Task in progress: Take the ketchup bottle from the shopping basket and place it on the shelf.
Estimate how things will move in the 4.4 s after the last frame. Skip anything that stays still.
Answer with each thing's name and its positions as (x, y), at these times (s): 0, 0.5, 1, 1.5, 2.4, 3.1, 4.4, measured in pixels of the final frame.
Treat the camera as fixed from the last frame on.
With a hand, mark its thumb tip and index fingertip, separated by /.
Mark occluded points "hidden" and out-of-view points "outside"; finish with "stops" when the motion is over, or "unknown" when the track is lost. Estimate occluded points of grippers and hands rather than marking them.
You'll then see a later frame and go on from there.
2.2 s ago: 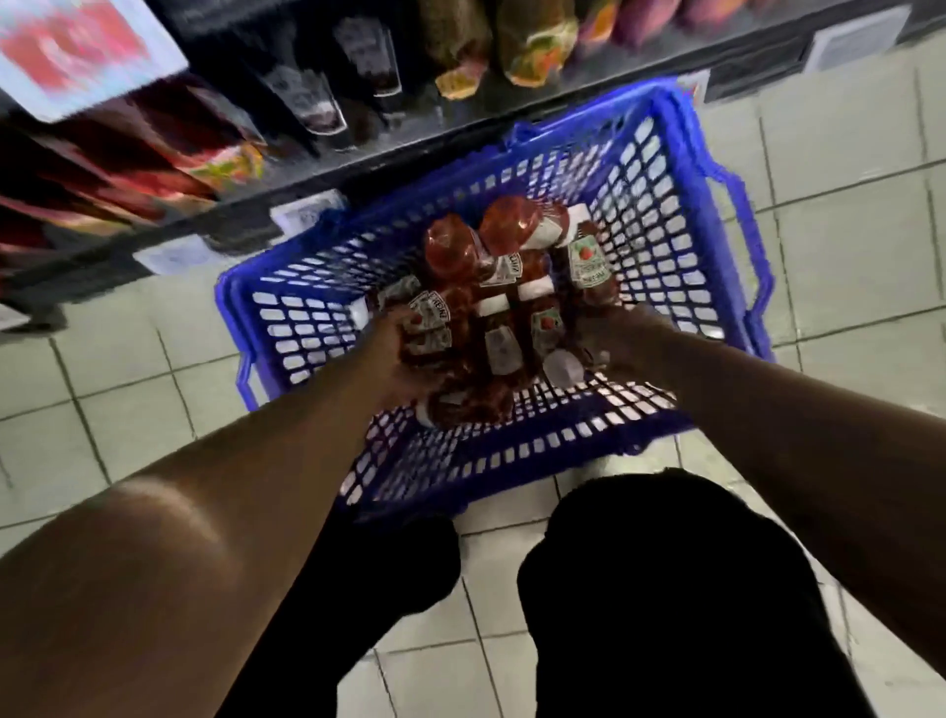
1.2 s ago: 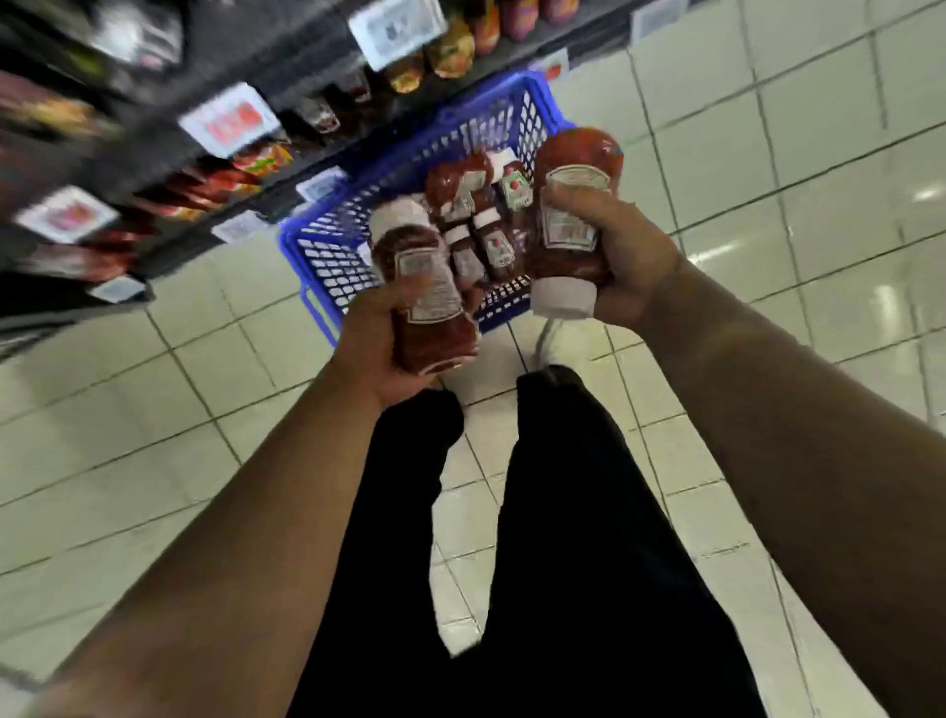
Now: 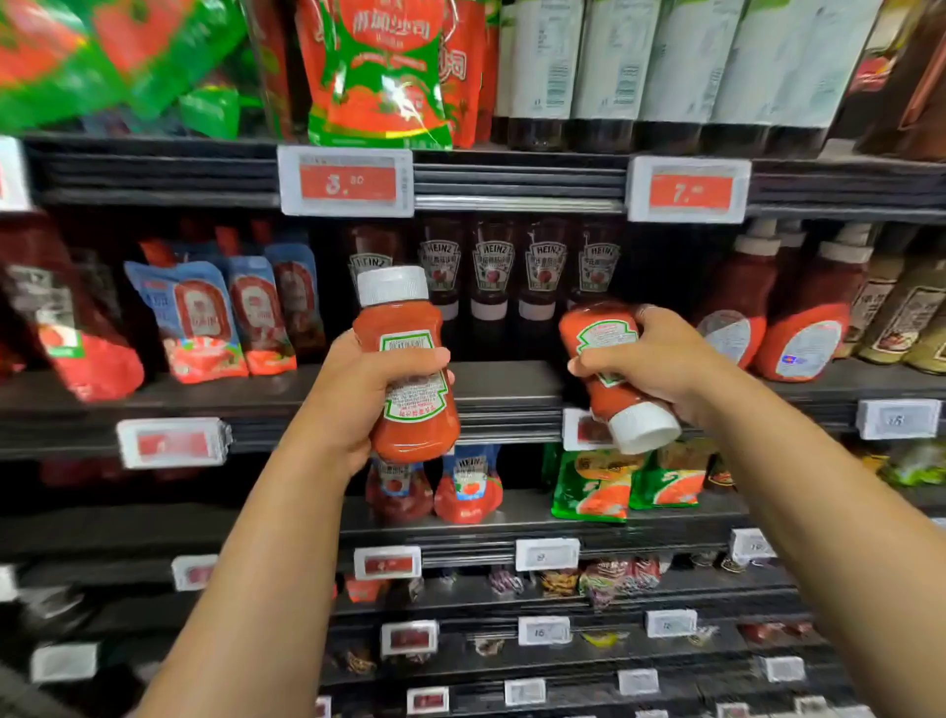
Heinz ketchup bottle with white cap: (406, 367) (449, 331) (468, 305) (465, 310) (450, 296) (455, 293) (455, 280)
Heinz ketchup bottle with white cap: (616, 373) (622, 358) (624, 349) stops
left hand: (448, 366)/(436, 340) (491, 325)/(472, 318) (475, 285)/(463, 281) (467, 346)/(448, 314) (461, 336)/(416, 294) (466, 332)/(428, 306) (403, 316)/(348, 282)
right hand: (566, 375)/(594, 342) (569, 350)/(605, 364) (457, 361)/(476, 336) (469, 283)/(481, 280) (472, 298)/(454, 295) (491, 292)/(473, 291) (439, 310)/(473, 286)

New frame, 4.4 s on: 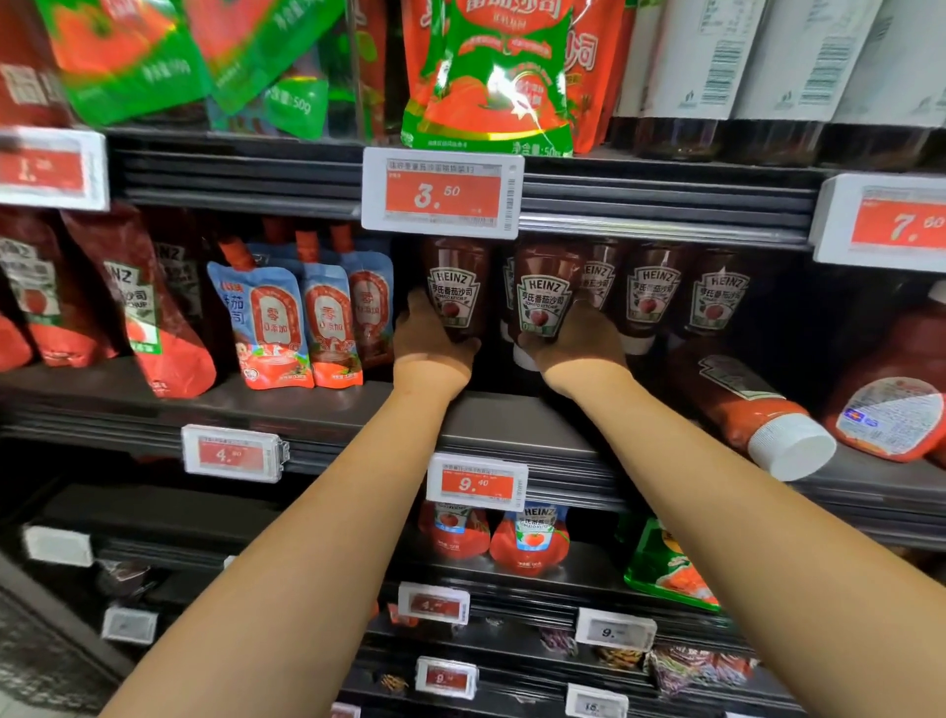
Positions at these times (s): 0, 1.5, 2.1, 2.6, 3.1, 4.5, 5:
Heinz ketchup bottle with white cap: (544, 303) (519, 297) stops
Heinz ketchup bottle with white cap: (743, 407) (709, 390) (613, 323) (602, 316) (605, 312) (604, 312) (596, 307)
left hand: (479, 337)/(425, 294) (704, 399)/(686, 404) (582, 349)/(572, 288) (576, 343)/(562, 291) (605, 346)/(588, 318) (524, 336)/(414, 283) (527, 336)/(417, 289)
right hand: (520, 334)/(562, 309) (704, 383)/(725, 379) (590, 372)/(632, 338) (572, 359)/(629, 302) (580, 366)/(618, 306) (578, 340)/(632, 310) (564, 345)/(617, 313)

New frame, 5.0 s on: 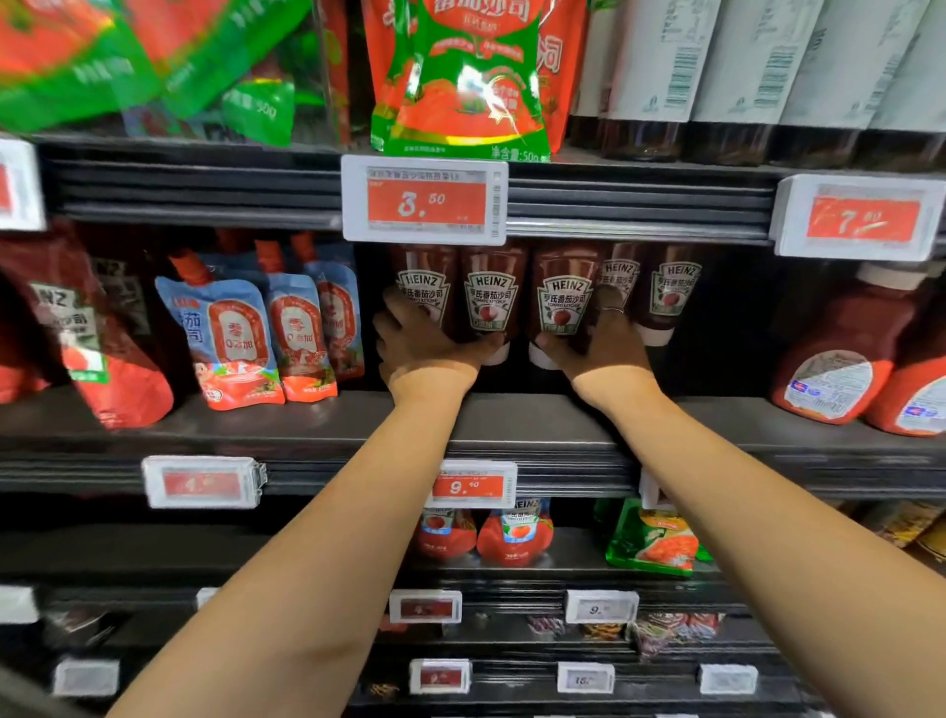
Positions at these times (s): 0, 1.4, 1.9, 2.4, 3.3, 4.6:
Heinz ketchup bottle with white cap: hidden outside outside outside outside (424, 382)
Heinz ketchup bottle with white cap: hidden outside outside outside outside (528, 379)
left hand: (501, 334)/(386, 293) outside outside outside outside (482, 425)/(463, 360)
right hand: (537, 340)/(583, 305) outside outside outside outside (506, 423)/(538, 370)

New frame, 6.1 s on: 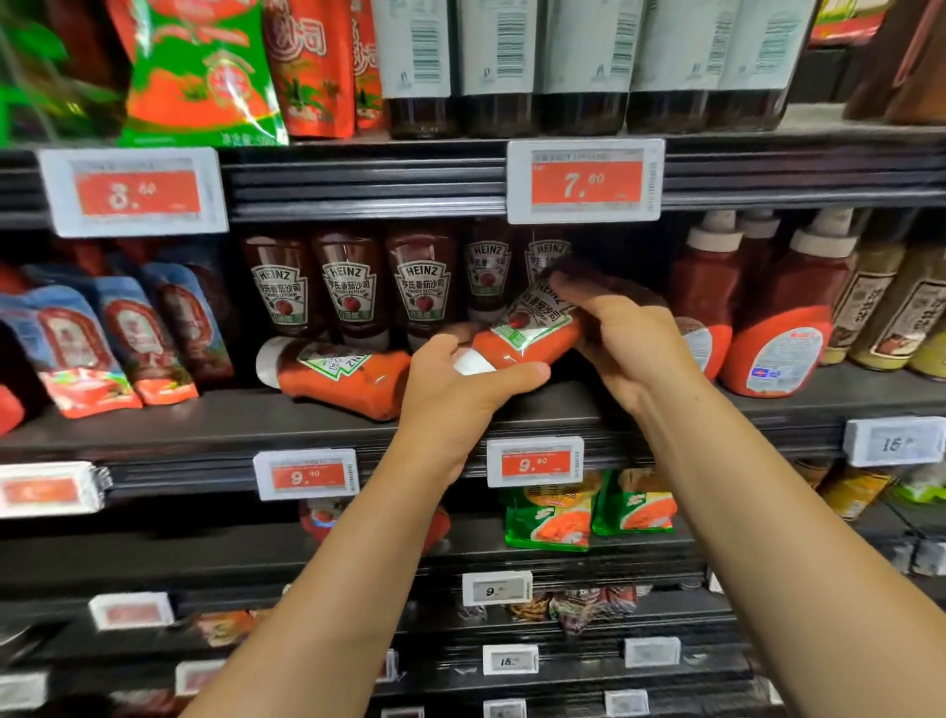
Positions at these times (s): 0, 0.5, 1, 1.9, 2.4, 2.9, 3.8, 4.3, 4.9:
Heinz ketchup bottle with white cap: (525, 329) (510, 319) (517, 304) (491, 288) (487, 282) stops
Heinz ketchup bottle with white cap: (340, 373) (340, 373) (340, 373) (340, 373) (316, 381) (334, 371) (443, 328) (533, 311) (563, 287)
left hand: (545, 376)/(500, 343) (552, 367)/(505, 354) (503, 338)/(470, 301) (421, 287)/(424, 207) (281, 339)/(295, 331) (313, 350)/(306, 350) (470, 368)/(455, 345) (540, 361)/(517, 350) (396, 335)/(380, 337)
right hand: (550, 290)/(559, 281) (496, 281)/(509, 249) (496, 332)/(525, 294) (476, 299)/(505, 279) (403, 382)/(429, 348) (375, 425)/(394, 336) (482, 292)/(474, 260) (525, 337)/(548, 310) (561, 292)/(591, 272)

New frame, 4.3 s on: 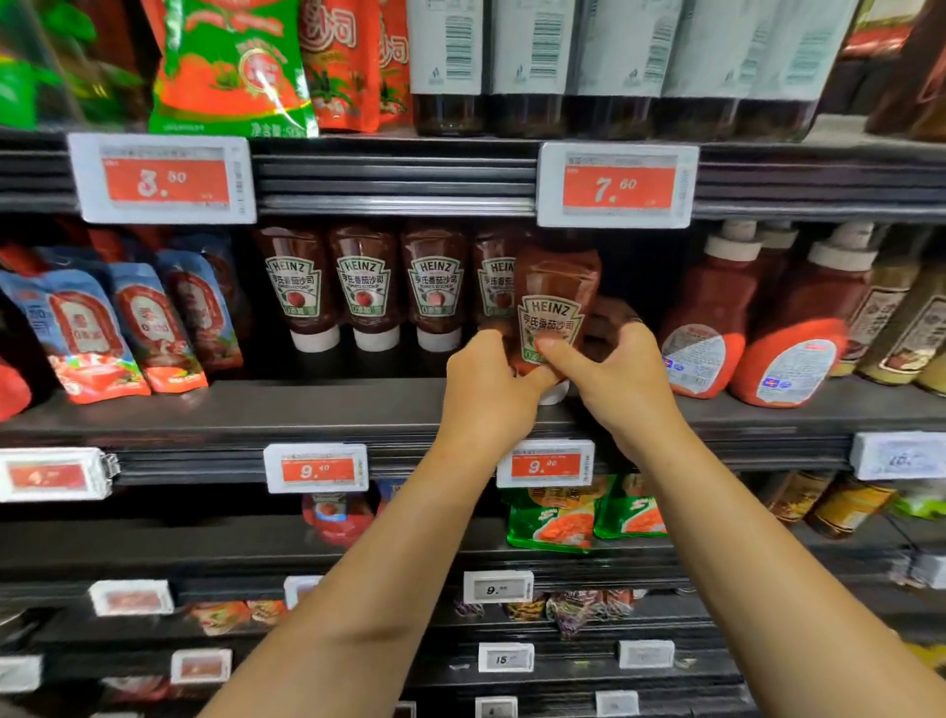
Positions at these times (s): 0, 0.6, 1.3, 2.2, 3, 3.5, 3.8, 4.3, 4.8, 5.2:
Heinz ketchup bottle with white cap: (553, 314) (578, 290) (569, 283) stops
left hand: (553, 363)/(530, 352) (409, 332)/(393, 334) (362, 311)/(274, 283) (321, 369)/(310, 346) outside outside unknown
right hand: (540, 339)/(562, 313) (574, 295)/(604, 276) (566, 300)/(606, 260) (559, 413)/(561, 389) outside outside outside outside outside outside

